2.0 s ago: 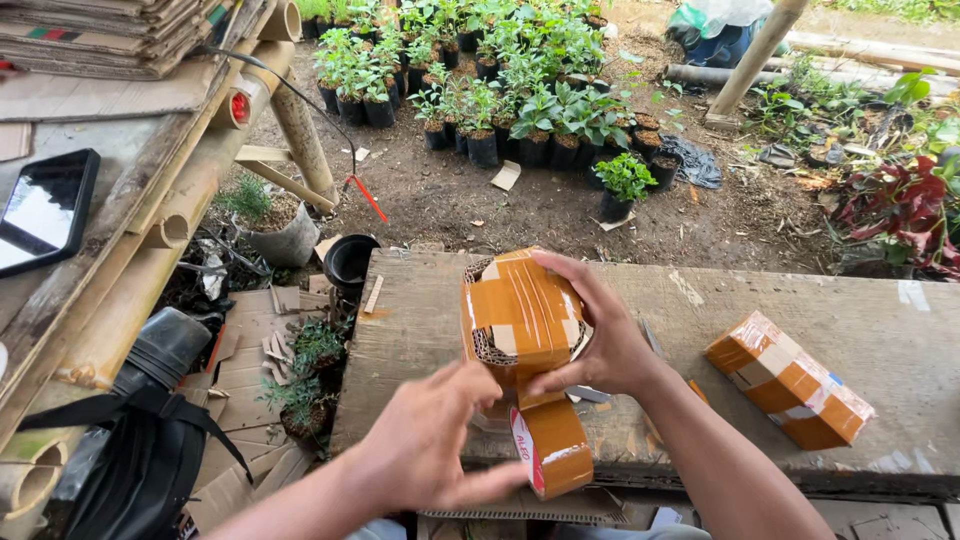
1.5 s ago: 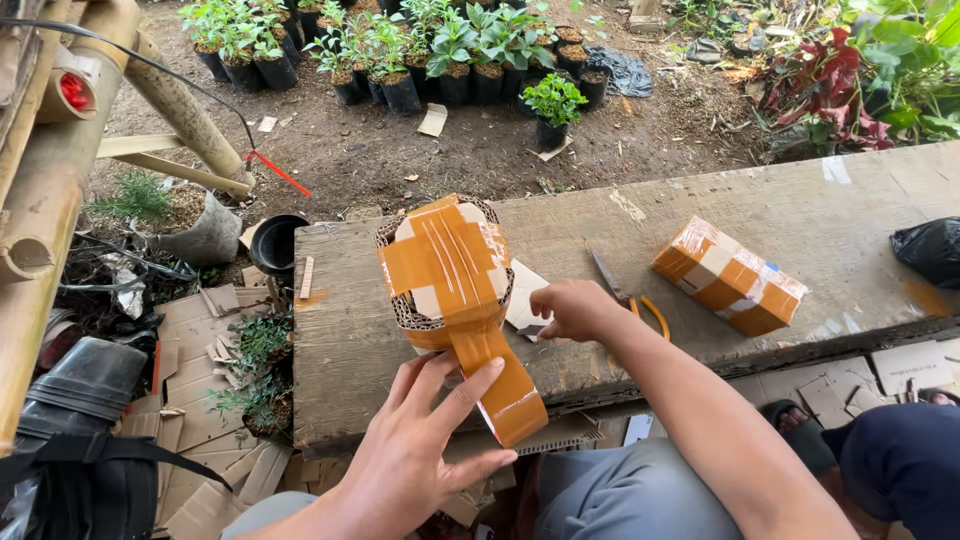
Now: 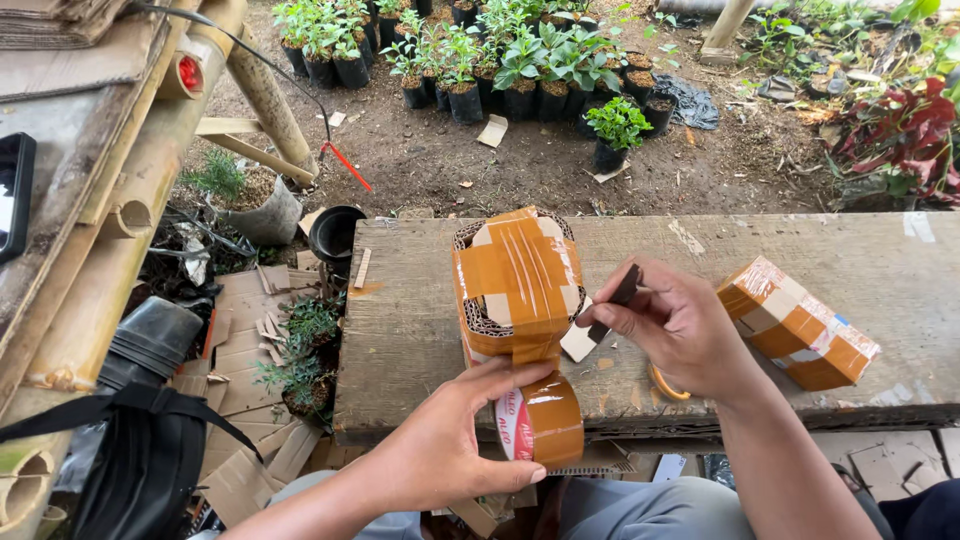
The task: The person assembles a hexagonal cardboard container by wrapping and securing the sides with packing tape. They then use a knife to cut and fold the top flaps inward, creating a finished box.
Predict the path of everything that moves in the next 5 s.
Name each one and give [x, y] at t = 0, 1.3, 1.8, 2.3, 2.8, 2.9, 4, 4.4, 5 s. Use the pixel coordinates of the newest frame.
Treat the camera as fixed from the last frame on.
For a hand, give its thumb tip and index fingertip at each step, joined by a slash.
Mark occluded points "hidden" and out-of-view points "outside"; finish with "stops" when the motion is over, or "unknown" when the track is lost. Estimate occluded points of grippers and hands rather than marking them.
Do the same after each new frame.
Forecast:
tall taped cardboard container: [518, 288] [512, 298] [507, 302] [496, 293] [499, 296] [499, 296] [499, 317] [496, 389] [481, 303]
brown packing tape roll: [538, 422] [492, 490] [481, 513] [487, 475] [495, 469] [492, 468] [496, 470] [510, 467] [542, 461]
small dark knife blade: [615, 301] [595, 309] [591, 313] [569, 302] [570, 351] [571, 360] stops
left hand: [532, 477]/[546, 369] [470, 534]/[539, 422] outside/[539, 466] [463, 511]/[530, 427] [481, 510]/[535, 439] [479, 509]/[534, 446] [493, 497]/[537, 467] unknown
right hand: [607, 308]/[602, 306] [537, 344]/[572, 270] [523, 362]/[568, 270] [535, 328]/[561, 260] [568, 327]/[575, 307] [565, 288]/[581, 248] [498, 375]/[507, 213] [515, 479]/[483, 347] [505, 373]/[514, 177]

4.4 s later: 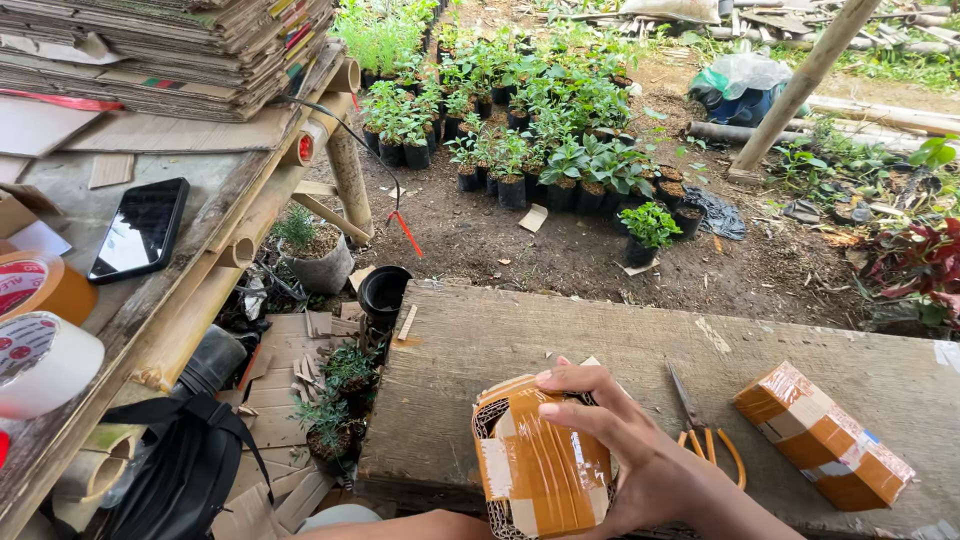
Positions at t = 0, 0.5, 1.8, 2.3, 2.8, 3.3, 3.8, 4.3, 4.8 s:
tall taped cardboard container: [543, 455] [533, 370] [532, 358] [531, 353] [528, 355] [523, 364] [573, 397] [529, 384] [546, 363]
brown packing tape roll: [561, 532] [608, 514] [581, 234] [582, 278] [585, 266] [591, 321] [587, 363] [597, 364] [602, 409]
right hand: outside/[544, 409] [557, 437]/[575, 260] [593, 174]/[563, 193] [601, 221]/[570, 243] [605, 200]/[576, 225] [641, 264]/[596, 274] [653, 300]/[626, 325] [648, 290]/[630, 316] [676, 363]/[651, 396]

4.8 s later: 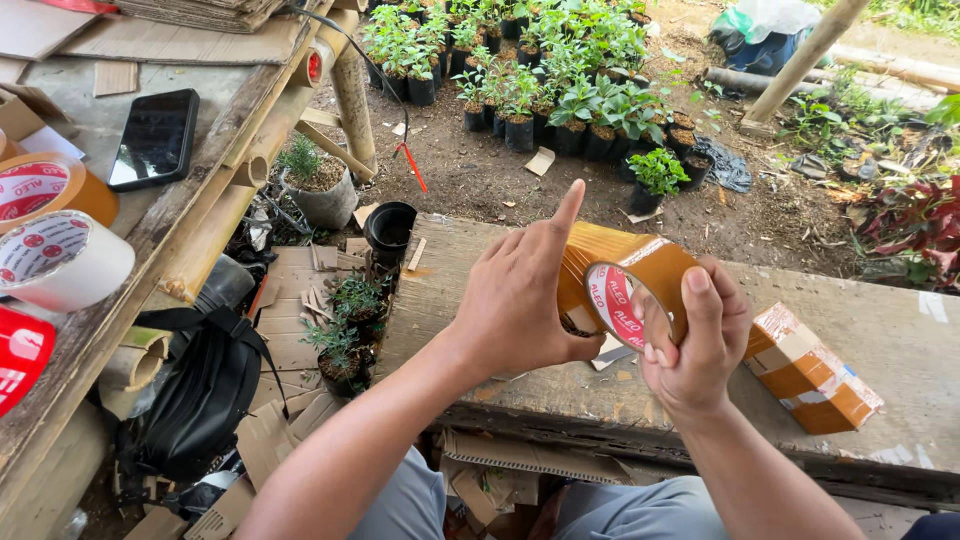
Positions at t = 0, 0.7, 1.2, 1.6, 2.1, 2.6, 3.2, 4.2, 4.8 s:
tall taped cardboard container: [579, 282] [575, 292] [566, 310] [564, 305] [572, 300] [582, 287] [578, 290] [586, 267] [586, 267]
brown packing tape roll: [641, 297] [650, 298] [658, 316] [633, 369] [628, 365] [632, 378] [630, 377] [618, 356] [597, 354]
small dark knife blade: [614, 354] [614, 354] [614, 354] [614, 354] [614, 354] [614, 354] [614, 354] [614, 354] [639, 325]
left hand: [604, 347]/[570, 180] [603, 343]/[580, 184] [596, 338]/[585, 217] [585, 329]/[583, 206] [586, 318]/[587, 199] [593, 312]/[642, 257] [574, 254]/[597, 215] [598, 405]/[597, 307] [616, 413]/[597, 332]
right hand: [703, 273]/[677, 304] [702, 280]/[673, 301] [687, 286]/[651, 290] [642, 343]/[620, 356] [630, 341]/[611, 352] [614, 335]/[593, 351] [581, 318]/[600, 217] [631, 279]/[627, 279] [643, 337]/[643, 332]

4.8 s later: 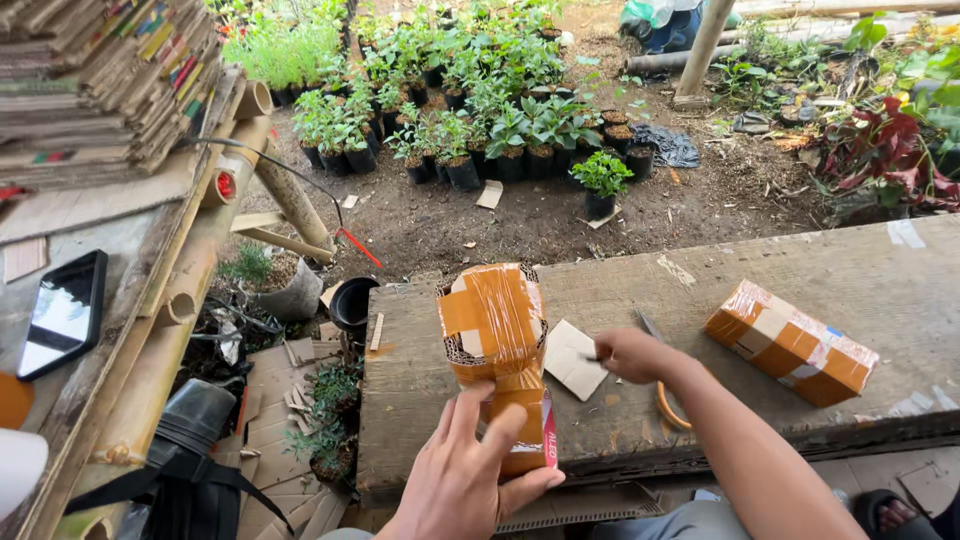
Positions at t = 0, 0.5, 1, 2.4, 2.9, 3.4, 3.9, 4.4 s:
tall taped cardboard container: [494, 333] [495, 339] [489, 343] [489, 343] [490, 358] [495, 356] [486, 354] [486, 354]
brown packing tape roll: [522, 432] [532, 465] [532, 453] [520, 467] outside [504, 521] [504, 527] [505, 534]
small dark knife blade: [591, 357] [567, 302] [548, 313] [571, 337] [544, 343] [547, 330] [605, 319] [569, 385]
left hand: [561, 490]/[523, 402] [555, 516]/[530, 405] [552, 514]/[529, 402] [537, 509]/[539, 404] outside/[522, 486] outside/[517, 477] outside/[518, 489] outside/[525, 493]
right hand: [603, 363]/[603, 358] [544, 364]/[543, 287] [556, 326]/[535, 290] [603, 338]/[614, 339] [523, 405]/[510, 317] [545, 384]/[531, 301] [677, 273]/[583, 312] [547, 344]/[551, 315]

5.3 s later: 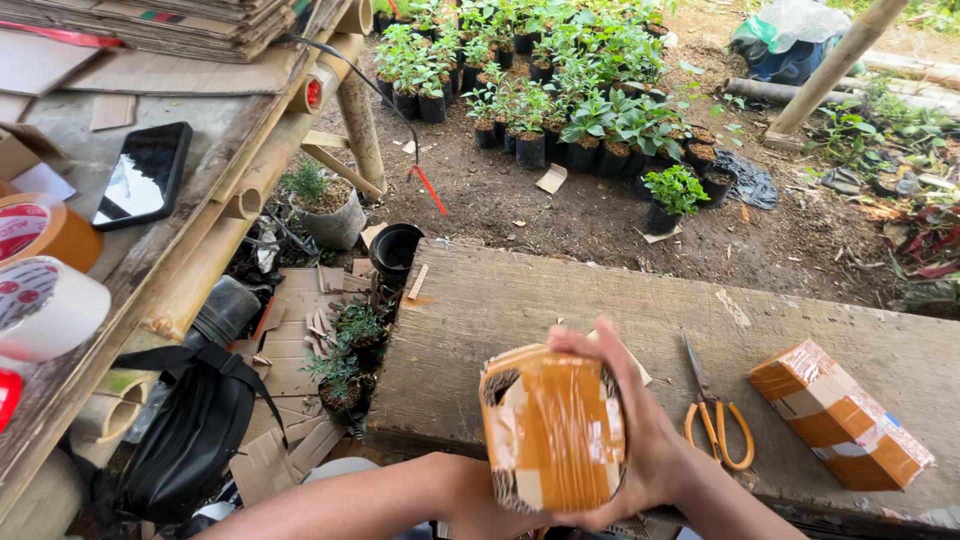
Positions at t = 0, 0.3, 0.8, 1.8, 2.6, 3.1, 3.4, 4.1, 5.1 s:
tall taped cardboard container: [552, 428] [541, 455] [591, 408] [608, 374] [592, 412] [594, 381] [606, 351] [599, 353] [468, 383]
brown packing tape roll: hidden hidden outside outside outside outside outside outside [485, 367]
left hand: outside/[579, 521] outside/[593, 529] outside/[567, 531] outside/[557, 521] outside/[568, 504] outside/[555, 521] outside outside [468, 315]/[482, 295]
right hand: [562, 517]/[595, 336] outside/[561, 394] [630, 491]/[614, 357] [639, 383]/[707, 285] [601, 508]/[605, 333] [584, 454]/[636, 319] [590, 391]/[655, 303] [582, 406]/[654, 285] [557, 351]/[554, 338]

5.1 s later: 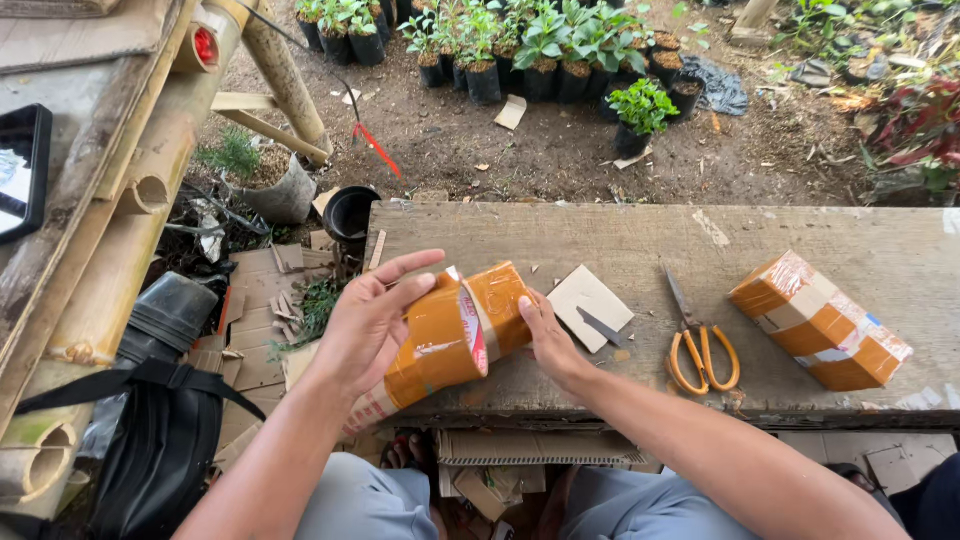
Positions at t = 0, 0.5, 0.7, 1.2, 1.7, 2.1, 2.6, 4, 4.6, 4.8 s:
tall taped cardboard container: [442, 342] [416, 362] [409, 353] [420, 330] [423, 396] [428, 395] [444, 372] [423, 327] [434, 321] [435, 318]
brown packing tape roll: [447, 330] [390, 281] [402, 287] [419, 305] [419, 306] [410, 313] [418, 319] [506, 332] stops
left hand: [420, 277]/[435, 252] [353, 245]/[366, 223] [365, 252]/[374, 230] [400, 265]/[405, 242] [402, 266]/[408, 246] [395, 264]/[403, 241] [409, 271]/[421, 248] [445, 247]/[444, 227] [450, 253]/[444, 233] [454, 251]/[441, 232]
right hand: [528, 299]/[525, 284] [507, 394]/[446, 303] [489, 377]/[448, 297] [504, 324]/[478, 290] [518, 431]/[509, 350] [523, 409]/[507, 330] [544, 391]/[522, 307] [497, 320]/[498, 337] [502, 311]/[502, 337] [500, 312]/[501, 338]

